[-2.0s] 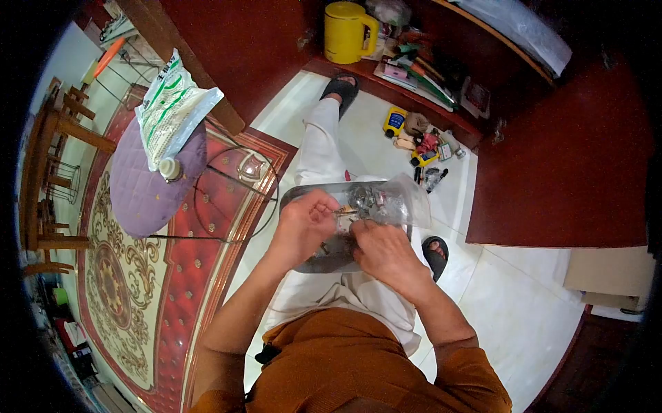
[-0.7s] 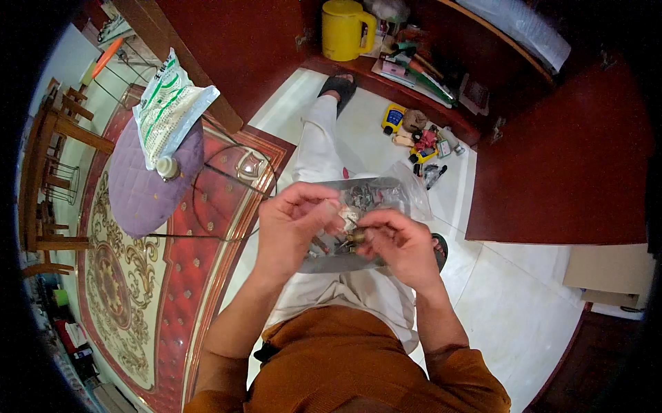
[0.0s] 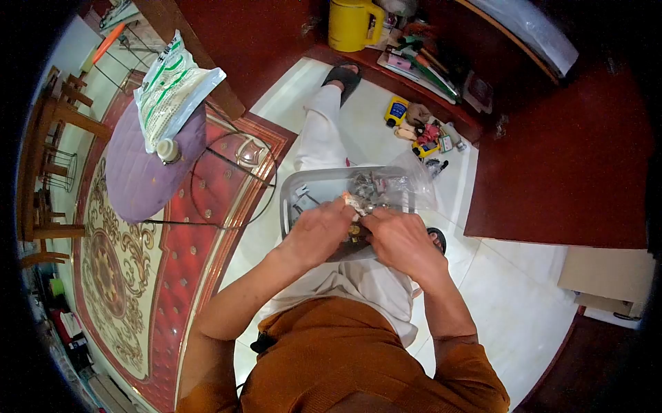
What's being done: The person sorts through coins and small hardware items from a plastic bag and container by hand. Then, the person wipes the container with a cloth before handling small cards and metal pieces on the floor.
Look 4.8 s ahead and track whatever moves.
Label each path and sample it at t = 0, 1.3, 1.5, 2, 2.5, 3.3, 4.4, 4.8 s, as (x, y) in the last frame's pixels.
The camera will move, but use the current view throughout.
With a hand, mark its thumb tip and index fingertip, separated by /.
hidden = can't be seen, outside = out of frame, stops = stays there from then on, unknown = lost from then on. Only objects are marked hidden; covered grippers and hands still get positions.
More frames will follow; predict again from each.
small bunch of silver screws and metal bits: hidden hidden hidden hidden hidden (305, 215) (317, 224) (381, 203)
left hand: (336, 227)/(344, 215) (337, 235)/(339, 233) (336, 232)/(338, 230) (323, 226)/(325, 220) (323, 225)/(325, 221) (307, 179)/(315, 211) (306, 184)/(342, 186) (378, 158)/(404, 179)
right hand: (374, 236)/(371, 225) (374, 233)/(367, 227) (373, 232)/(364, 225) (366, 233)/(356, 227) (363, 232)/(355, 227) (347, 214)/(339, 205) (390, 201)/(393, 191) (413, 195)/(416, 186)

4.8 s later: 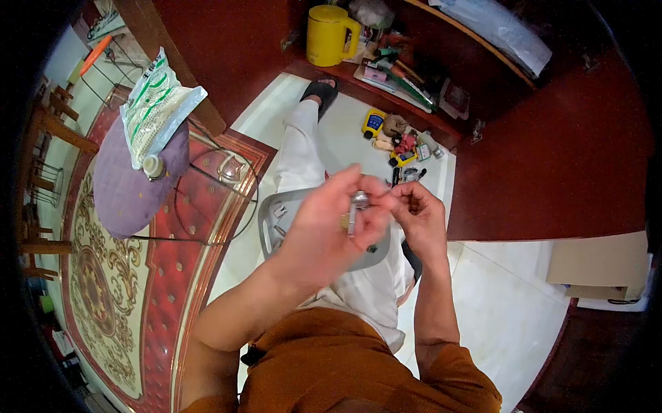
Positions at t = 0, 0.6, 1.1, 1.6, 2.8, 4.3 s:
grey plastic container: (325, 229) (325, 229) (325, 229) (325, 229) (345, 215) (343, 192)
clear plastic bag of hardware: (381, 201) (369, 208) (371, 212) hidden (392, 198) (383, 166)
left hand: (350, 169)/(375, 187) (336, 168)/(375, 184) (365, 167)/(385, 180) (375, 224)/(407, 189) (287, 216)/(285, 190) (284, 211)/(273, 179)
right hand: (389, 203)/(391, 194) (371, 196)/(374, 202) (378, 197)/(378, 197) (388, 194)/(388, 192) (407, 204)/(406, 200) (353, 204)/(347, 189)

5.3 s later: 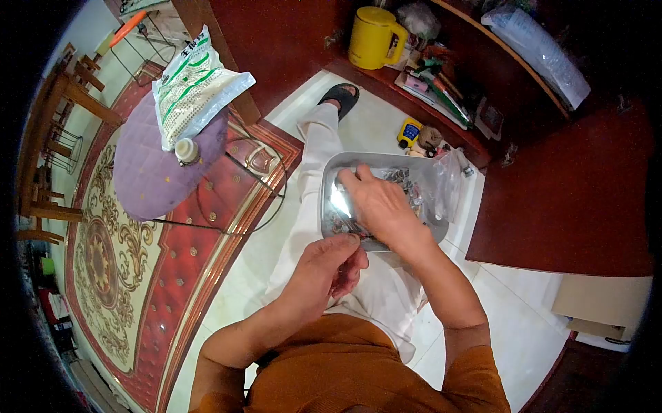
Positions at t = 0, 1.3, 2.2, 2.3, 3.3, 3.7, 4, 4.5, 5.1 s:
clear plastic bag of hardware: (432, 186) (442, 184) (441, 186) (441, 188) (453, 196) (447, 192) (434, 188) stops
small red piece: hidden hidden (405, 204) (403, 202) (433, 188) hidden hidden hidden hidden
left hand: (351, 234)/(356, 265) (399, 213)/(406, 217) (430, 204)/(424, 195) (431, 207)/(424, 198) (437, 144)/(456, 167) (379, 216)/(383, 205) (342, 232)/(353, 230) (345, 205)/(357, 196) (330, 239)/(342, 238)
right hand: (361, 195)/(348, 179) (458, 194)/(463, 189) (439, 193)/(435, 201) (441, 194)/(437, 200) (457, 187)/(452, 196) (457, 186)/(451, 193) (464, 202)/(461, 204) (390, 231)/(387, 222) (372, 213)/(375, 202)

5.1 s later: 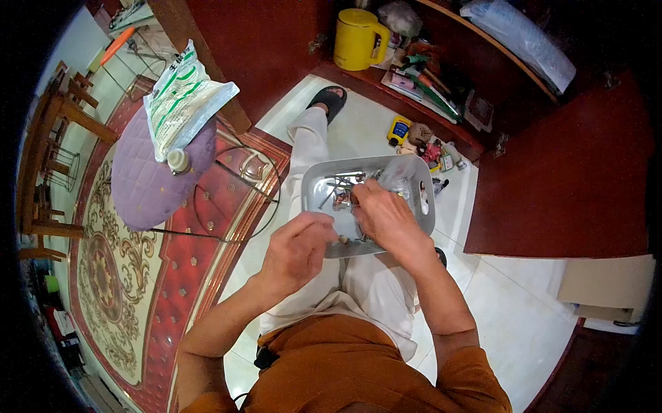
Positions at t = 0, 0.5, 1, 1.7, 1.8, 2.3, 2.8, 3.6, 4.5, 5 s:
clear plastic bag of hardware: (399, 179) (399, 179) (399, 179) (399, 179) (399, 179) (399, 179) (399, 179) (399, 179) (399, 179) (413, 173)
left hand: (318, 238)/(329, 235) (338, 241)/(348, 237) (348, 211)/(354, 202) (350, 216)/(352, 212) (344, 216)/(346, 212) (339, 225)/(342, 221) (328, 195)/(335, 190) (325, 189)/(333, 180) (347, 206)/(357, 197) (401, 201)/(394, 205)
right hand: (360, 210)/(363, 199) (373, 220)/(374, 214) (364, 232)/(366, 225) (413, 191)/(405, 192) (410, 194)/(402, 192) (422, 177)/(384, 180) (386, 202)/(375, 203) (340, 227)/(341, 226) (449, 186)/(447, 184) (410, 199)/(404, 193)

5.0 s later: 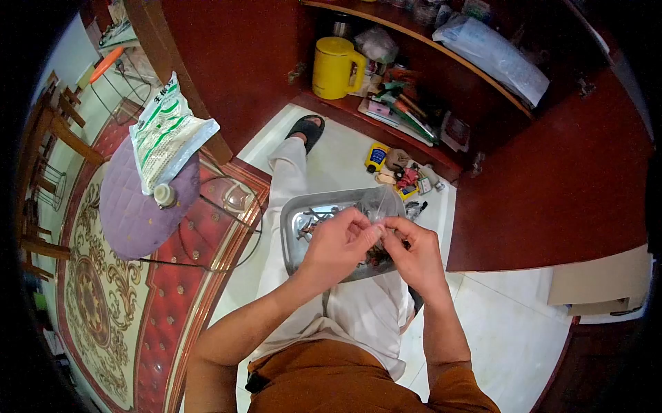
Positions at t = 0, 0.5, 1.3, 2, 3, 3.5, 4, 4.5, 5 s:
clear plastic bag of hardware: (382, 209) (381, 210) (376, 218) (379, 217) (389, 224) (385, 222) (396, 241) (403, 239) (397, 241)
shiny metal bracket: hidden hidden hidden hidden (334, 238) (329, 237) (397, 231) (401, 233) hidden
left hand: (376, 231)/(370, 234) (375, 230)/(366, 234) (371, 231)/(366, 238) (341, 215)/(338, 207) (327, 248)/(338, 230) (324, 248)/(334, 222) (385, 240)/(398, 209) (365, 240)/(395, 217) (366, 245)/(387, 219)
right hand: (384, 229)/(380, 223) (395, 235)/(375, 227) (420, 202)/(388, 193) (391, 241)/(392, 232) (390, 246)/(390, 241) (396, 240)/(395, 236) (388, 241)/(388, 239) (392, 237)/(398, 221) (387, 244)/(394, 218)

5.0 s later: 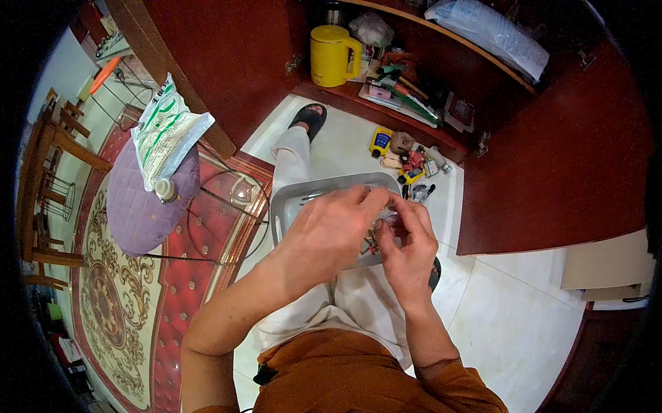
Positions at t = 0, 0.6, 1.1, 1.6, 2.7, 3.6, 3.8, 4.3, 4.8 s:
clear plastic bag of hardware: (387, 217) (373, 199) (374, 199) (368, 201) (363, 201) (363, 212) (367, 209) (341, 201) (311, 208)
small red piece: hidden hidden hidden hidden hidden (362, 203) (364, 202) (332, 202) (298, 203)
left hand: (361, 225)/(382, 197) (314, 225)/(323, 217) (302, 221)/(309, 210) (306, 210)/(304, 199) (284, 220)/(291, 211) (339, 215)/(342, 200) (351, 192)/(357, 177) (308, 187)/(310, 187) (287, 202)/(286, 202)
right hand: (386, 224)/(391, 196) (398, 215)/(404, 190) (402, 217)/(406, 194) (399, 218)/(401, 196) (395, 215)/(395, 195) (387, 216)/(382, 202) (391, 217)/(387, 201) (394, 203)/(390, 189) (365, 235)/(366, 223)

